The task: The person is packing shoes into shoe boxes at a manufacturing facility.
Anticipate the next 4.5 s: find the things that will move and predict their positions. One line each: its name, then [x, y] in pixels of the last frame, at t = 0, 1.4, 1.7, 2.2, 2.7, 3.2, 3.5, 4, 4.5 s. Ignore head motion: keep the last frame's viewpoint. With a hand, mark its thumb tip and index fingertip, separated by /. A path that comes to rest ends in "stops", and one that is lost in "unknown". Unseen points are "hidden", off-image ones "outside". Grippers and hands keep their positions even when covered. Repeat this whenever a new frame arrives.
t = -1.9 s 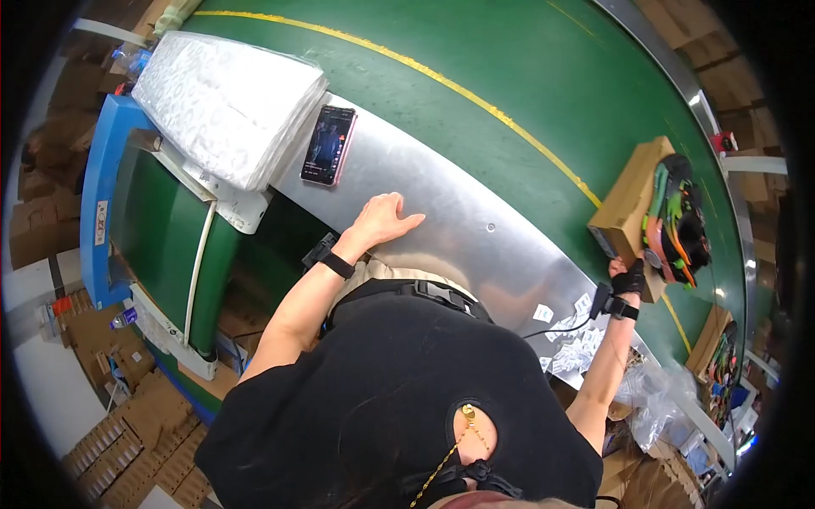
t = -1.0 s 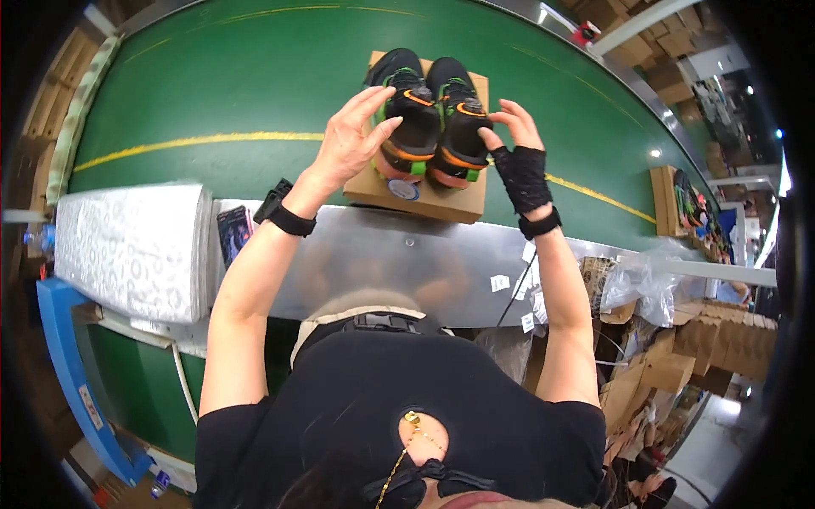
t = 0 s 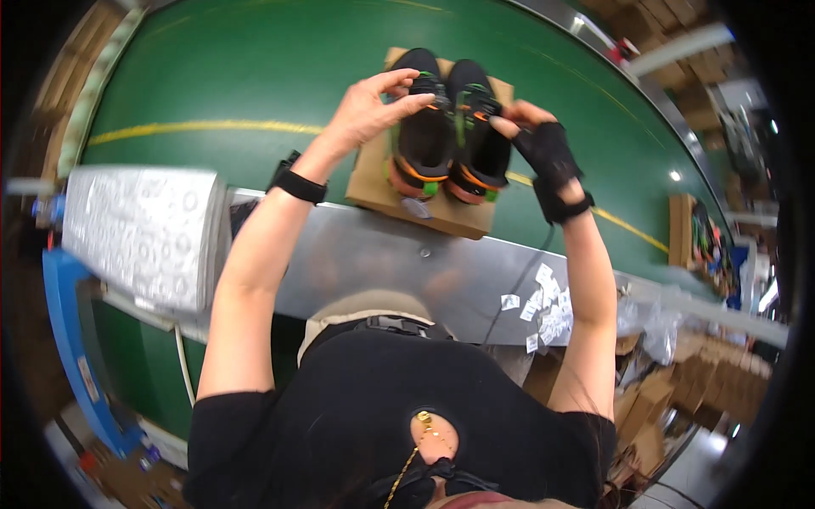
brown 361 kids shoe box: [427, 159] [432, 130] [449, 110] [450, 132] [450, 128] [450, 128] [450, 128] [439, 128] [456, 100]
black, green and orange sneaker with round tag: [419, 123] [569, 197] [554, 234] stops
black, green and orange sneaker: [478, 131] [597, 202] [567, 241] stops
patterned white tissue paper sheet: [143, 235] [143, 235] [143, 235] [143, 235] [143, 235] [141, 240] [142, 239] [138, 249] [267, 164]
small white desiccant packet: hidden hidden hidden hidden hidden hidden [539, 270] [392, 145] hidden
left hand: [422, 99]/[414, 76] [381, 155]/[364, 155] [450, 150]/[416, 135] [334, 169]/[325, 160] [186, 221]/[189, 216] [186, 253]/[173, 249] [127, 262]/[127, 263] [116, 208]/[132, 192] [501, 90]/[486, 84]
right hand: [499, 123]/[503, 120] [552, 209]/[565, 181] [470, 216]/[491, 172] [557, 228]/[554, 222] [529, 297]/[536, 293] [531, 297]/[536, 294] [531, 270]/[538, 261] [414, 202]/[401, 185] [451, 178]/[453, 156]

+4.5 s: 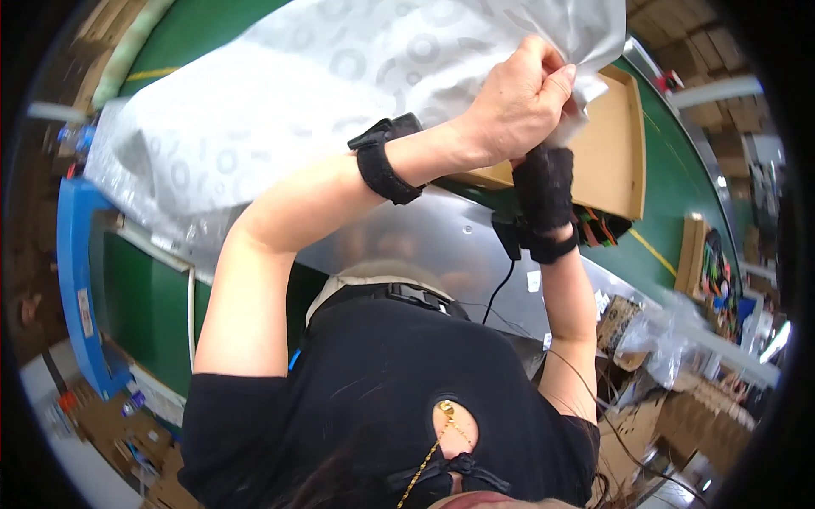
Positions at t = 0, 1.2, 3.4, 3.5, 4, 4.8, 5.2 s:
black, green and orange sneaker with round tag: [590, 227] [572, 206] [433, 155] [433, 155] hidden hidden hidden
black, green and orange sneaker: [615, 227] [615, 227] [615, 227] [615, 227] [594, 215] [525, 234] [456, 115]
patterned white tissue paper sheet: [357, 95] [520, 114] [527, 94] [525, 95] [510, 89] [470, 90] [481, 89]
left hand: [574, 79]/[559, 74] [423, 129]/[411, 133] [481, 112]/[475, 100] [478, 120]/[474, 105] [502, 179]/[502, 138] [440, 257]/[457, 179] [402, 123]/[413, 125]
right hand: [508, 154]/[514, 134] [569, 208]/[587, 192] [535, 190]/[540, 192] [547, 201]/[552, 201] [579, 221]/[589, 229] [550, 107]/[561, 88] [553, 131]/[562, 128]

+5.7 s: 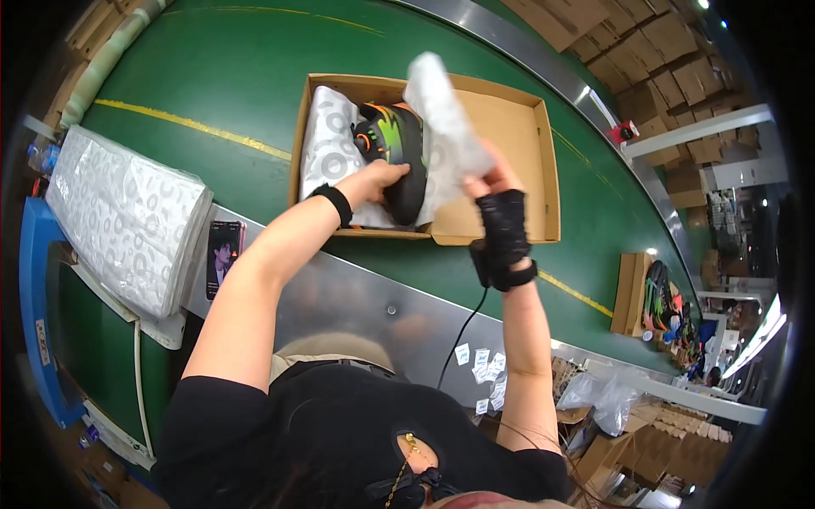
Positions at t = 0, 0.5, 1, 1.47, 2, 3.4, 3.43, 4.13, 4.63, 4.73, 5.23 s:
brown 361 kids shoe box: [427, 159] [427, 159] [404, 155] [388, 240] [407, 266] [419, 272] [419, 273] [387, 312] [293, 333] [231, 317] [83, 306]
patterned white tissue paper sheet: [427, 140] [365, 153] [356, 148] hidden hidden hidden hidden hidden hidden hidden hidden
left hand: [409, 162]/[402, 170] [325, 184]/[317, 161] [302, 201]/[300, 201] [325, 275]/[330, 272] [376, 186]/[349, 163] [301, 224]/[327, 212] [304, 225]/[325, 209] [318, 282]/[345, 283] [220, 337]/[246, 317] [169, 349]/[184, 324] [88, 314]/[105, 295]
right hand: [468, 182]/[480, 147] [332, 236]/[322, 207] [479, 210]/[477, 205] [463, 322]/[455, 301] [470, 335]/[470, 331] [504, 255]/[492, 227] [504, 255]/[491, 227] [461, 356]/[446, 338] [439, 384]/[448, 377] [428, 371]/[438, 352] [430, 341]/[437, 325]

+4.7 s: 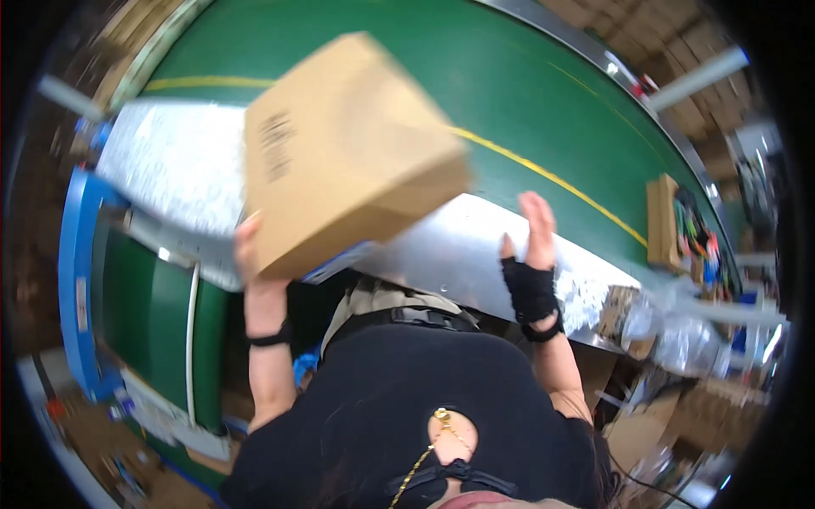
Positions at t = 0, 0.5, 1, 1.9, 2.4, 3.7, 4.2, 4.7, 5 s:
brown 361 kids shoe box: [346, 159] [146, 224] hidden hidden hidden hidden hidden hidden hidden
brown 361 kids shoe box: [663, 223] [663, 223] [663, 223] [663, 223] [656, 214] [498, 133] [516, 148] stops
black, green and orange sneaker with round tag: hidden [691, 219] [691, 219] [691, 219] [685, 217] [519, 108] stops
black, green and orange sneaker: hidden [705, 227] [705, 227] [705, 227] [701, 216] [553, 113] [564, 135] [557, 135] [557, 131]
left hand: [255, 228]/[275, 207] [148, 240]/[168, 229] [378, 180]/[385, 187] [420, 198]/[416, 195] [418, 225]/[417, 202] [400, 224]/[411, 210] [399, 184]/[404, 178] [533, 107]/[537, 91] [541, 85]/[537, 77]
right hand: [514, 236]/[524, 196] [500, 262]/[505, 246] [511, 271]/[513, 269] [626, 163]/[625, 162] [662, 239]/[655, 242] [501, 175]/[497, 170] [568, 136]/[575, 130] [568, 121]/[572, 120] [574, 103]/[577, 106]

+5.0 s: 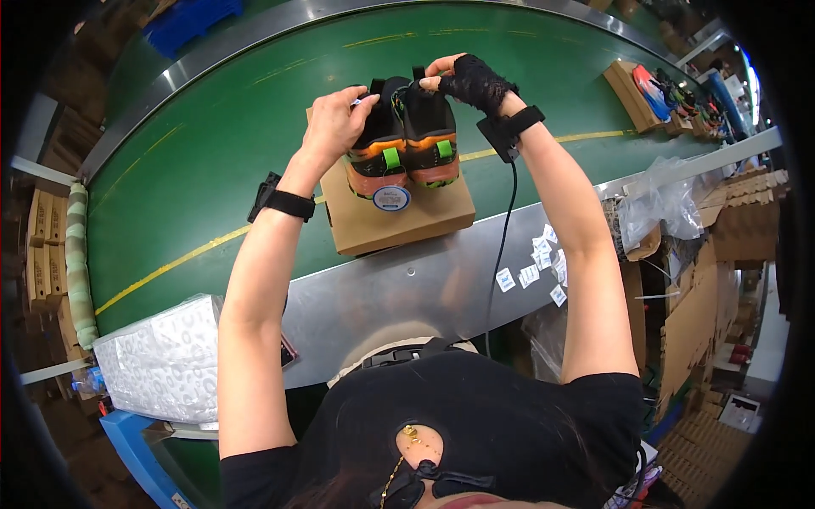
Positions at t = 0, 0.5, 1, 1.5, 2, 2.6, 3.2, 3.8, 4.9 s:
brown 361 kids shoe box: [392, 191] [379, 181] [338, 176] [353, 150] [323, 153] [316, 190] [327, 183] [328, 181] [326, 190]
black, green and orange sneaker with round tag: [374, 143] [359, 153] [458, 115] [505, 152] stops
black, green and orange sneaker: [427, 130] [412, 129] [504, 102] [530, 137] stops
patterned white tissue paper sheet: [159, 360] [159, 360] [159, 360] [159, 360] [159, 360] [159, 360] [159, 360] [161, 385] [357, 75]
left hand: [374, 99]/[365, 90] [348, 212]/[334, 227] [292, 228]/[293, 227] [315, 194]/[305, 199] [305, 204]/[287, 207] [303, 257]/[290, 247] [217, 367]/[198, 365] [134, 398]/[139, 394] [243, 225]/[241, 226]
right hand: [423, 85]/[430, 80] [388, 176]/[392, 142] [501, 124]/[487, 111] [461, 187]/[454, 150] [391, 198]/[394, 150] [422, 207]/[420, 205] [356, 243]/[331, 231] [350, 247]/[322, 233] [513, 82]/[521, 88]

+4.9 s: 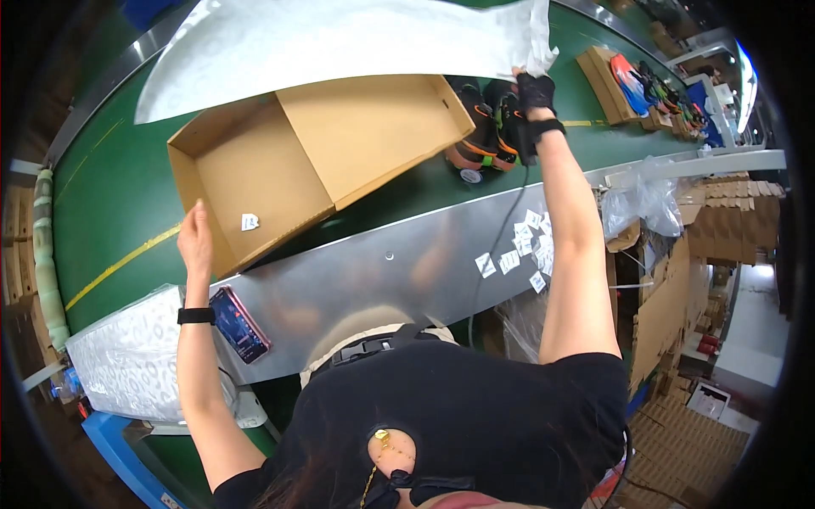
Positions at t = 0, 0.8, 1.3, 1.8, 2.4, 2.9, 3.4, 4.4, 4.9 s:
brown 361 kids shoe box: [306, 165] [290, 127] stops
black, green and orange sneaker with round tag: [471, 131] [471, 131] [466, 147] [479, 227] [251, 128] [241, 205] [268, 224] stops
black, green and orange sneaker: [504, 125] [504, 125] [504, 125] [504, 125] [504, 125] [504, 125] [480, 125] [383, 259] [227, 148]
patterned white tissue paper sheet: [344, 45] [345, 90] [286, 110] [292, 104] [242, 146] [291, 93] [325, 94] [303, 75] [303, 75]
left hand: [213, 203]/[212, 203] [158, 202]/[160, 199] [199, 232]/[206, 229] [229, 215]/[237, 215] [238, 237]/[230, 235] [227, 225]/[228, 209] [282, 182]/[269, 171] [355, 291]/[348, 225] [195, 145]/[224, 138]
right hand: [513, 67]/[519, 73] [508, 114]/[511, 93] [451, 158]/[466, 157] [481, 272]/[491, 269] [297, 160]/[316, 154] [244, 226]/[246, 216] [456, 161]/[474, 144] [363, 227]/[381, 221] [352, 171]/[356, 170]

